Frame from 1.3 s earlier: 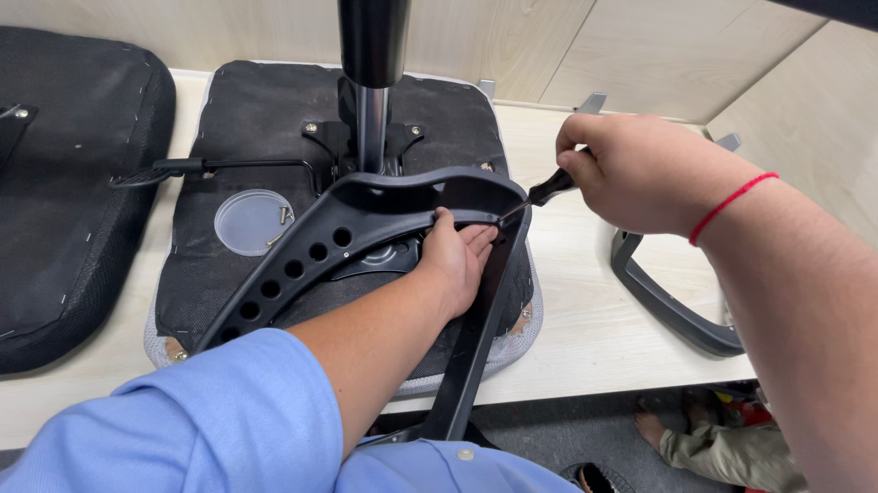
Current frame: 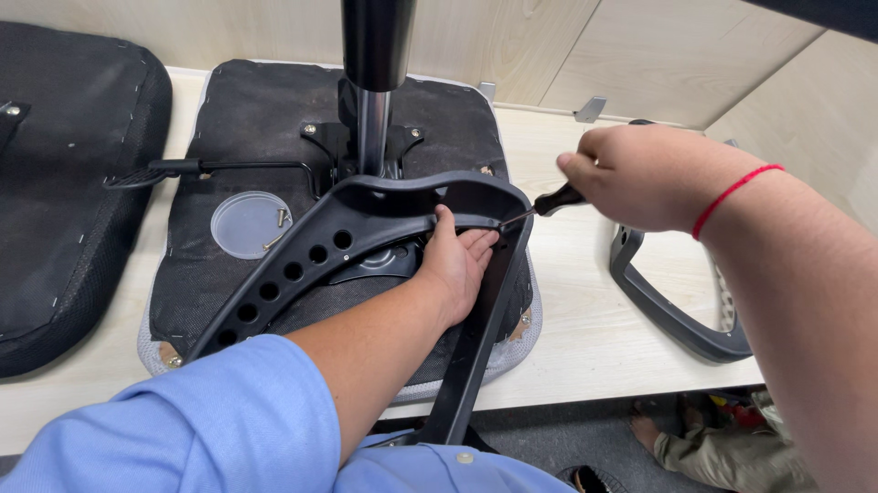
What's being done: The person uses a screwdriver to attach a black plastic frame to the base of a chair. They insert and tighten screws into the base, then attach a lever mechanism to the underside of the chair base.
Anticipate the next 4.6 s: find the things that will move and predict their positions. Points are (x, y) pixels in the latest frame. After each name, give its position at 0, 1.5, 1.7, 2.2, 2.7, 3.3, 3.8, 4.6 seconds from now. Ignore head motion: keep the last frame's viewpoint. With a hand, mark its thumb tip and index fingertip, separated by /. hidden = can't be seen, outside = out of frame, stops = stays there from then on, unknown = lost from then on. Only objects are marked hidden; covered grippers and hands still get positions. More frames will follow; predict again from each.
right hand: (570, 164)/(602, 186) (581, 144)/(581, 146) (589, 180)/(586, 156) (577, 179)/(584, 171) (550, 149)/(566, 151) (578, 174)/(584, 180) (594, 192)/(560, 180) (579, 179)/(577, 162)

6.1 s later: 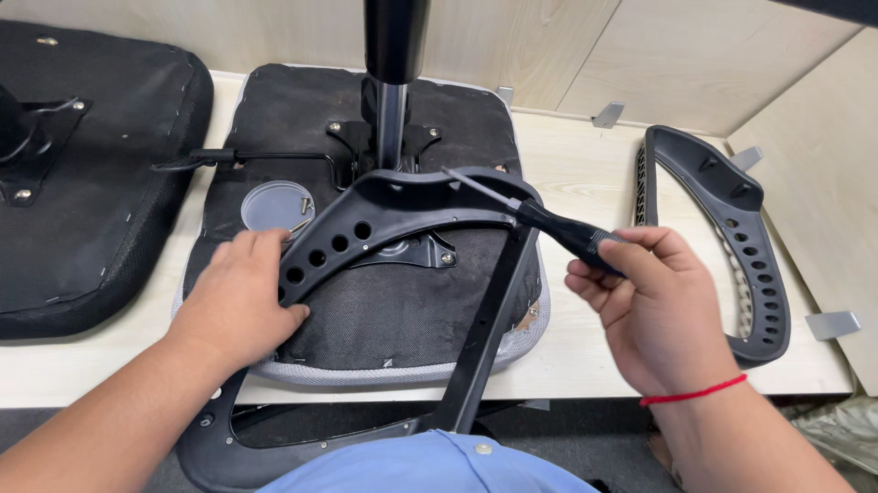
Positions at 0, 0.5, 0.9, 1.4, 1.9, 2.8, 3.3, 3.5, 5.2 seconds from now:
black-handled screwdriver: (549, 225) (382, 274) (205, 274) (228, 314) (305, 290) (552, 226) (433, 263) (392, 273) (369, 293)
black plastic armrest frame with holes: (381, 308) (374, 311) (377, 314) (383, 325) (475, 279) (671, 245) (727, 252) (726, 264) (731, 236)
left hand: (307, 306)/(290, 231) (393, 267)/(410, 276) (263, 308)/(201, 323) (277, 369)/(235, 347) (359, 341)/(337, 314) (576, 257)/(542, 258) (463, 277)/(438, 294) (422, 291)/(396, 306) (360, 310)/(371, 287)
right hand: (610, 244)/(618, 233) (440, 350)/(443, 316) (497, 296)/(545, 306) (456, 395)/(458, 418) (554, 357)/(546, 369) (643, 307)/(619, 317) (739, 305)/(737, 313) (747, 307)/(746, 315) (717, 300)/(766, 292)

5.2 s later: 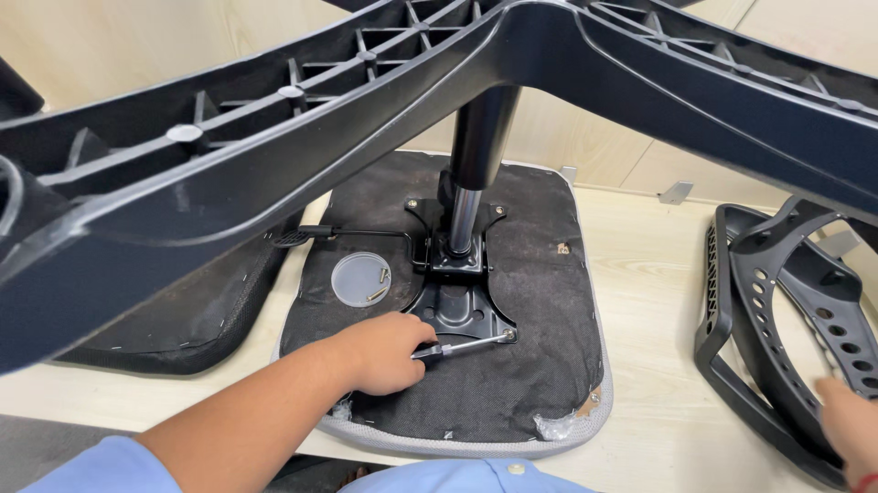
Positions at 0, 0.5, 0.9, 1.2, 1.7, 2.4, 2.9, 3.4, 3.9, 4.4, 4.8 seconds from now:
black-handled screwdriver: (428, 355) (455, 353) stops
small clear plastic dish of screws: (361, 278) (361, 278) (361, 278) (362, 275) (363, 276) (425, 289) (498, 306) (598, 309) (657, 379) stops
left hand: (419, 369)/(429, 347) (441, 371)/(446, 345) (394, 314)/(392, 291) (387, 302)/(345, 245) (383, 308)/(357, 255) (429, 325)/(422, 246) (498, 358)/(513, 268) (412, 387)/(430, 329) (406, 381)/(415, 347) stops
right hand: (801, 388)/(864, 384) (492, 370)/(487, 355) (499, 369)/(499, 364) (496, 369)/(502, 364) (495, 370)/(511, 371) (491, 296)/(503, 275) (479, 337)/(501, 275) (575, 337)/(626, 288) (633, 397)/(685, 372) (623, 363)/(641, 325) (607, 338)/(603, 313)

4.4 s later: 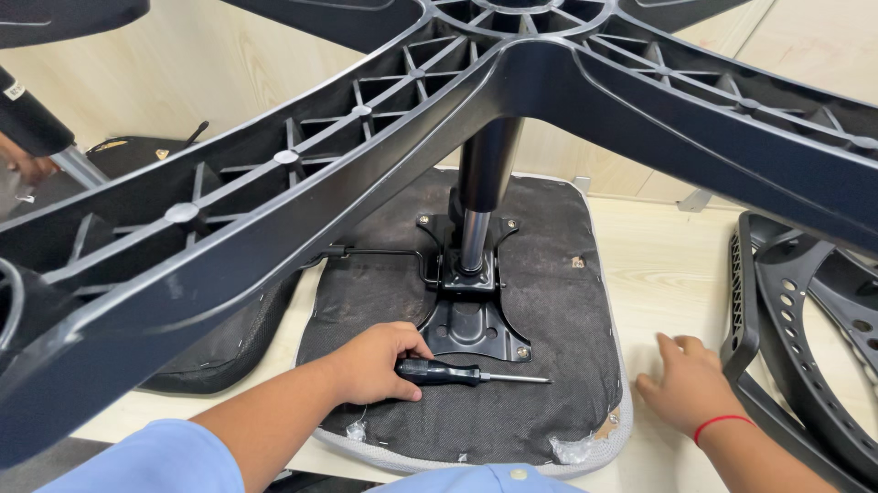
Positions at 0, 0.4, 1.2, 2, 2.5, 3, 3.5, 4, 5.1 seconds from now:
black-handled screwdriver: (460, 374) (459, 376) (455, 371) (454, 343) (486, 312) (551, 330) (538, 321) (469, 293) (425, 285)
small clear-handled screwdriver: hidden hidden (642, 321) (596, 321) stops
left hand: (417, 400)/(429, 364) (416, 398)/(428, 363) (414, 390)/(426, 358) (423, 345)/(429, 326) (399, 346)/(408, 324) (406, 344)/(408, 325) (403, 344)/(409, 337) stops
right hand: (641, 380)/(660, 340) (624, 354)/(620, 327) (629, 340)/(642, 313) (477, 359)/(479, 349) (493, 353)/(494, 352) (508, 343)/(521, 330) (530, 318)/(527, 315) (462, 298)/(490, 261) (422, 301)/(441, 241)

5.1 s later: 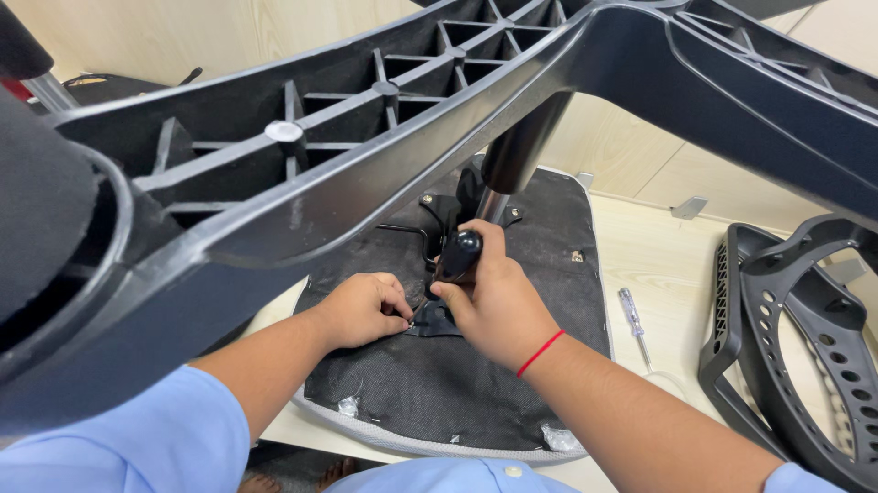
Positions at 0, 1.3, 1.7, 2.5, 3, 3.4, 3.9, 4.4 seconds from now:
black-handled screwdriver: (447, 271) (431, 270) (424, 283) (420, 275) (420, 269) (420, 279) stops
right hand: (439, 287)/(466, 228) (431, 256)/(429, 235) (412, 267)/(410, 248) (423, 270)/(410, 234) (427, 260)/(422, 230) (418, 265)/(422, 242) (422, 261)/(431, 237) (421, 265)/(430, 249)

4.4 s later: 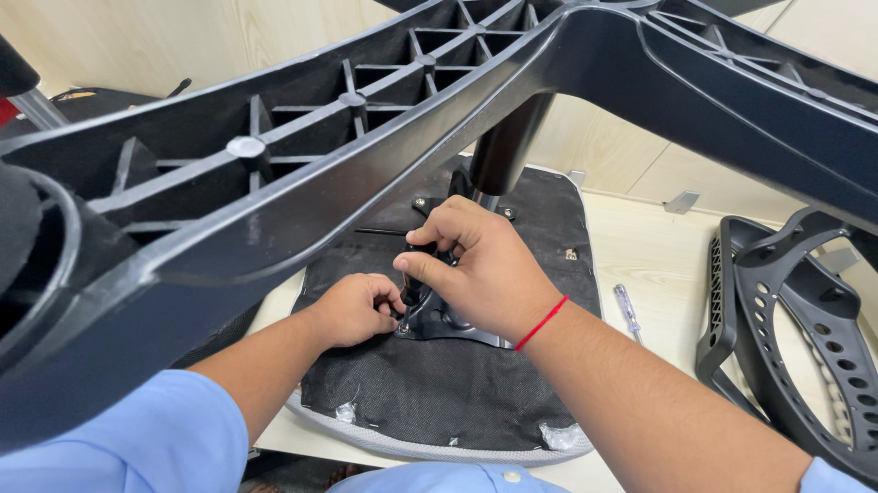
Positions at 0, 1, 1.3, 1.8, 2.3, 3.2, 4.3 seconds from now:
black-handled screwdriver: (414, 281) (410, 286) (411, 272) (414, 274) (411, 274) (414, 269) (426, 266)
left hand: (392, 328)/(397, 316) (395, 326)/(397, 316) (397, 328)/(396, 321) (398, 331)/(409, 326) (400, 325)/(410, 318) (415, 302)/(425, 273) (422, 304)/(428, 281)
right hand: (408, 264)/(416, 249) (402, 268)/(402, 246) (419, 260)/(408, 227) (418, 263)/(414, 239) (425, 266)/(410, 234) (420, 261)/(411, 235) (432, 269)/(414, 233)

